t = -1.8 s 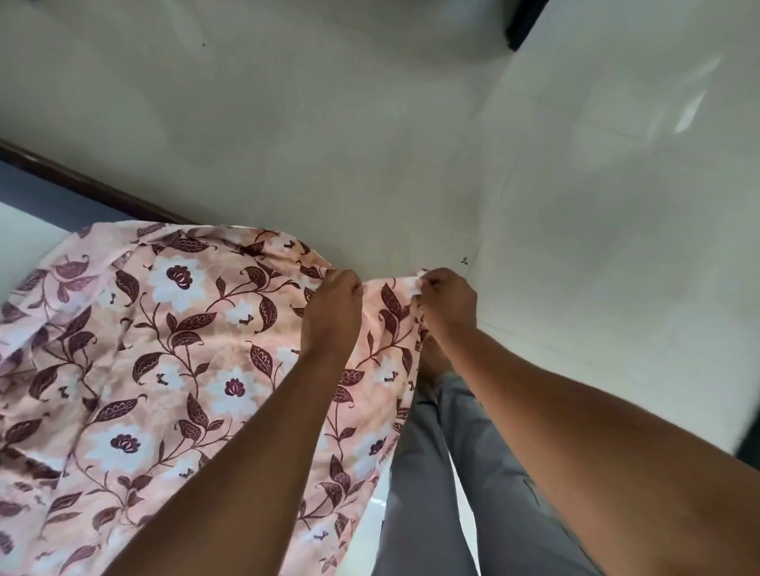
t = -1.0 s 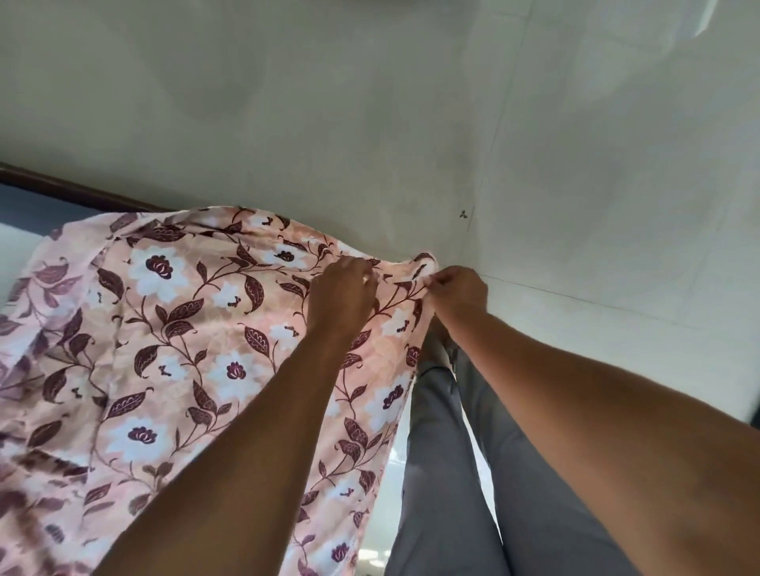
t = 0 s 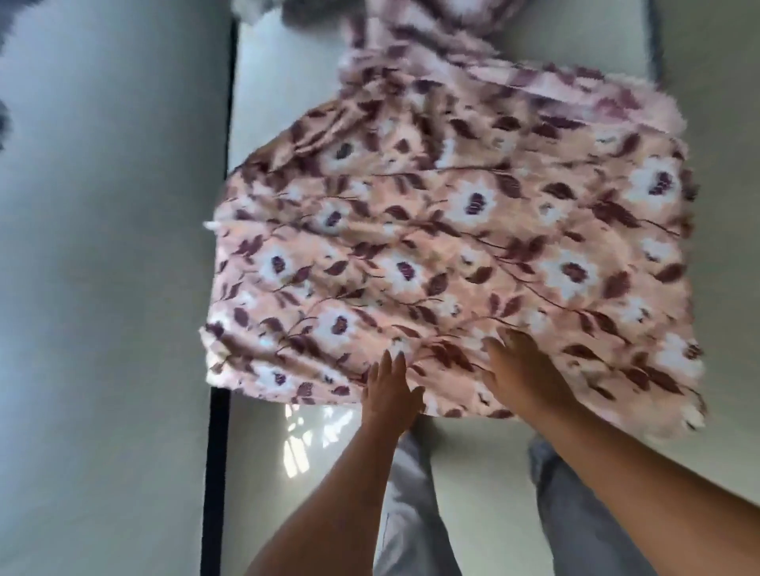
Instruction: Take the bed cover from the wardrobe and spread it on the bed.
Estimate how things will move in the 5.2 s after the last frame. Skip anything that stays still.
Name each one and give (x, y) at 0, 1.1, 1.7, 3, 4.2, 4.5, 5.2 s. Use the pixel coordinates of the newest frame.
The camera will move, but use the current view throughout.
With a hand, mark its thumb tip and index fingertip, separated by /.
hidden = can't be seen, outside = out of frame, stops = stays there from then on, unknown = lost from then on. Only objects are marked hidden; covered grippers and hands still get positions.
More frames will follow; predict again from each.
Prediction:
pink floral bed cover: (445, 238) (253, 266) (273, 256) (459, 225) (627, 235) (643, 234) (634, 234)
left hand: (422, 383)/(398, 349) (164, 381)/(167, 380) (199, 361)/(204, 365) (625, 384)/(623, 327) (693, 396)/(652, 373) (690, 394)/(665, 384) (715, 418)/(654, 383)
right hand: (483, 372)/(487, 346) (227, 334)/(212, 315) (241, 333)/(229, 314) (680, 403)/(727, 394) (685, 400)/(680, 394) (693, 435)/(701, 428) (655, 404)/(657, 392)

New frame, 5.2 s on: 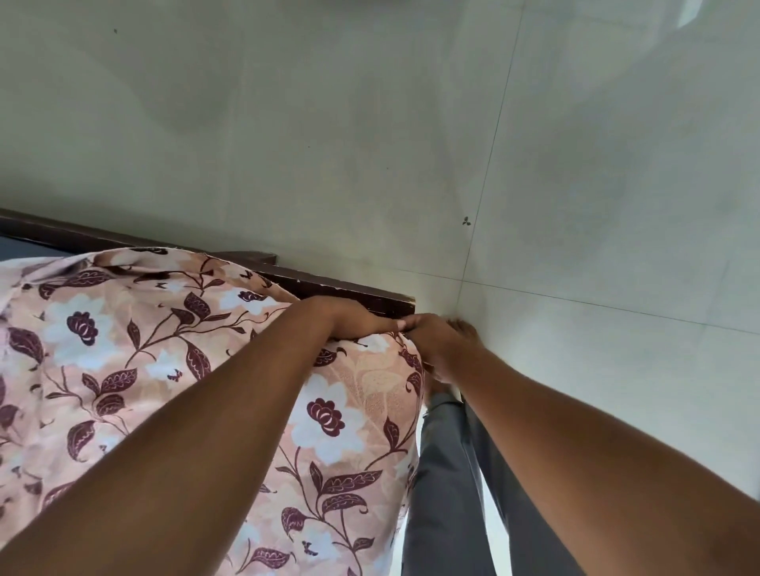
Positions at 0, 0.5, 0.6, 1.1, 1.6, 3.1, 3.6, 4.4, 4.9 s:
pink floral bed cover: (154, 392) (159, 382) (162, 379) (169, 380) (163, 398) outside outside outside outside
left hand: (410, 321)/(375, 341) (381, 314)/(372, 335) (385, 312)/(374, 333) (368, 301)/(350, 311) (353, 280)/(348, 286) outside outside outside outside
right hand: (399, 346)/(385, 344) (385, 329)/(375, 340) (379, 317)/(373, 339) (385, 305)/(393, 333) (396, 315)/(386, 311) outside outside outside outside

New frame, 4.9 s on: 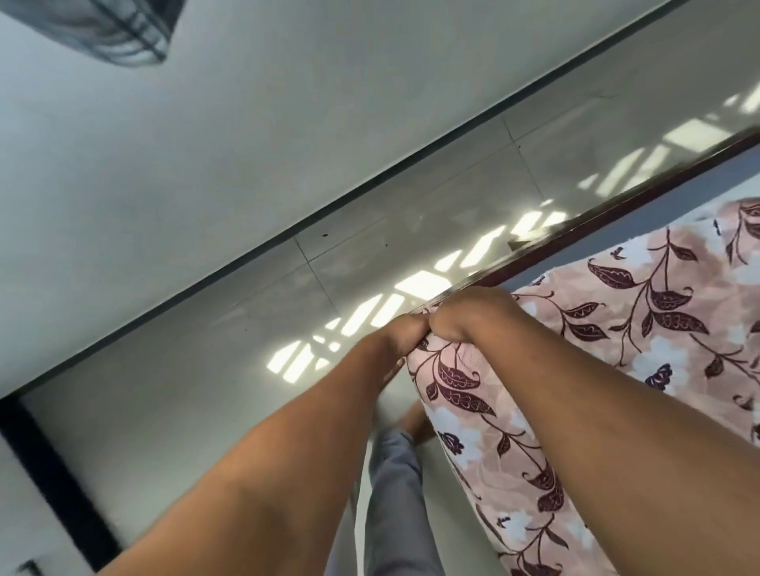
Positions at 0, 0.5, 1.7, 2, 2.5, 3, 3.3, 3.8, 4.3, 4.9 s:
pink floral bed cover: (665, 356) (672, 367) (681, 402) (694, 423) (727, 451) outside outside outside outside outside
left hand: (438, 325)/(443, 340) (432, 317)/(423, 320) (439, 315)/(431, 328) (435, 314)/(434, 316) (430, 306)/(426, 309) (649, 488)/(625, 423) outside outside outside outside
right hand: (442, 317)/(455, 319) (446, 320)/(450, 317) (470, 318)/(479, 299) (494, 364)/(533, 343) (488, 366)/(523, 324) (667, 506)/(695, 475) outside outside outside outside

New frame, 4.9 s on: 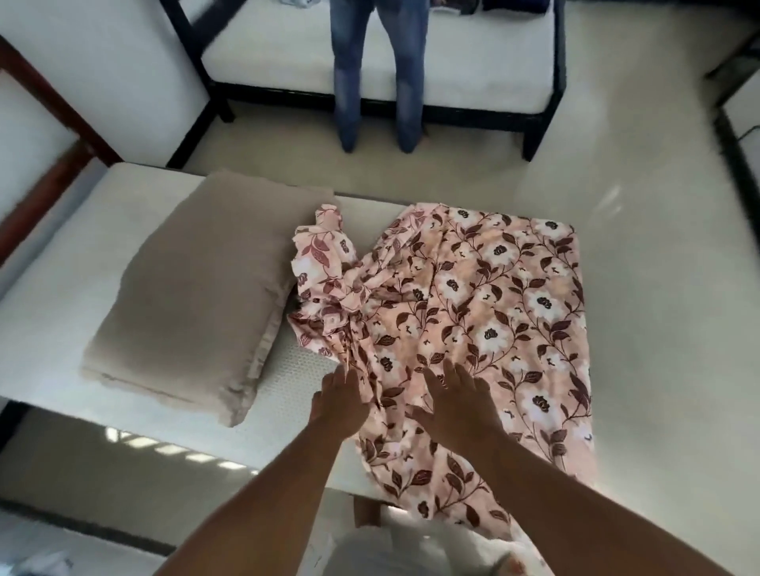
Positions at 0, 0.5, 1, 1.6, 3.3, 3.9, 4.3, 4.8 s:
pink floral bed cover: (457, 333) (450, 330) (425, 324) (413, 330) (380, 306) (327, 282) (309, 273) (330, 290)
left hand: (370, 399)/(353, 369) (353, 410)/(340, 390) (348, 404)/(347, 385) (359, 381)/(359, 376) unknown
right hand: (411, 402)/(429, 362) (379, 412)/(395, 386) (357, 418)/(379, 403) (321, 418)/(343, 408) (267, 320)/(295, 311) (196, 338)/(190, 337) (248, 326)/(245, 317) (266, 272)/(251, 284)

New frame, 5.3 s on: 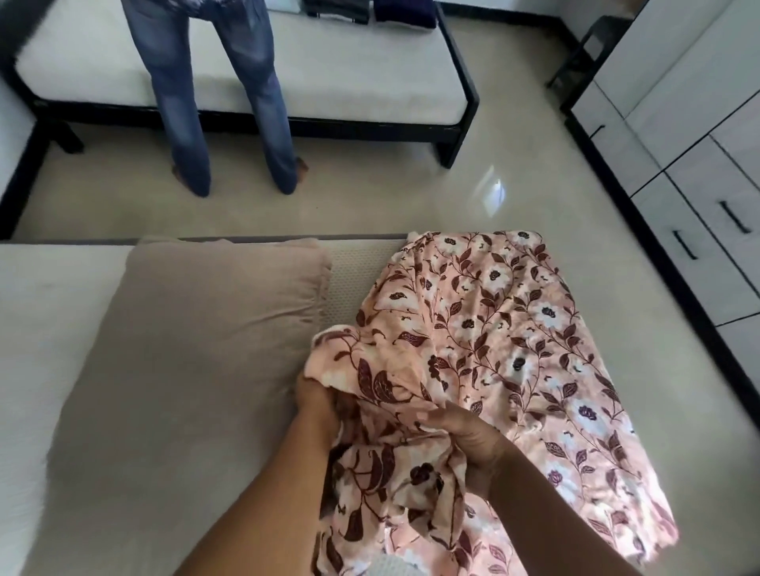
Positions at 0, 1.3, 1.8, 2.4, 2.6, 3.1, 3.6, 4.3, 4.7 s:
pink floral bed cover: (481, 380) (435, 400) (416, 407) (425, 406) (401, 400) (471, 356) stops
taupe pillow: (184, 404) (184, 404) (184, 404) (184, 404) (184, 404) (199, 402) (166, 377) (272, 326) (489, 364)
left hand: (335, 359)/(344, 356) (272, 518)/(298, 527) (234, 550)/(249, 535) outside/(263, 550) (222, 540)/(205, 511) (128, 469)/(88, 484) outside (259, 232)/(193, 278) (559, 318)/(532, 313)
right hand: (408, 422)/(392, 412) outside/(308, 532) outside (303, 483)/(310, 474) (278, 467)/(300, 428) (164, 503)/(212, 432) (105, 398)/(190, 374) (368, 316)/(378, 332) (669, 351)/(667, 357)

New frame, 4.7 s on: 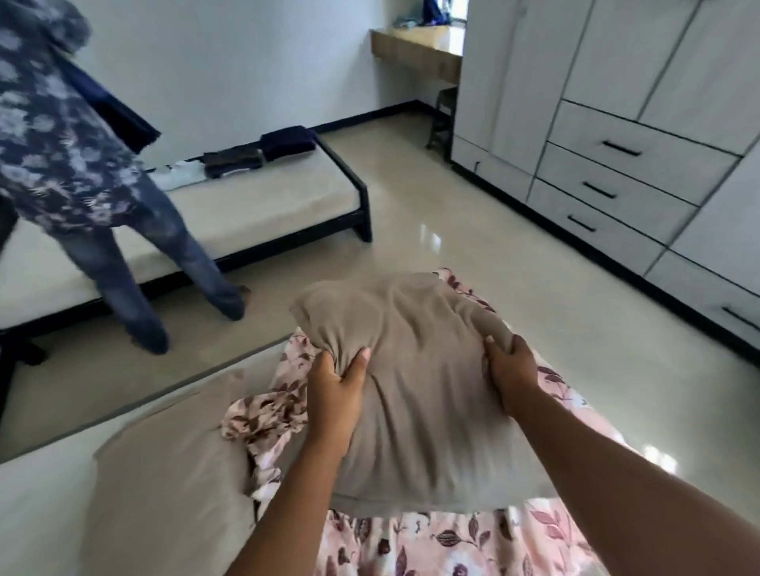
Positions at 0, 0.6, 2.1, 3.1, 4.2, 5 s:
pink floral bed cover: (416, 534) (416, 534) (416, 534) (416, 534) (416, 534) (324, 473)
taupe pillow: (422, 398) (463, 410) (465, 365) stops
taupe pillow: (166, 493) (166, 493) (57, 559) (203, 337) (469, 386) (452, 387)
left hand: (366, 351)/(353, 354) (433, 476)/(417, 456) outside (204, 463)/(186, 500) (460, 469)/(414, 437) (325, 570)/(294, 556)
right hand: (488, 334)/(493, 339) (478, 432)/(499, 417) outside/(145, 567) (244, 375)/(212, 399) (481, 375)/(482, 384) (388, 465)/(399, 457)

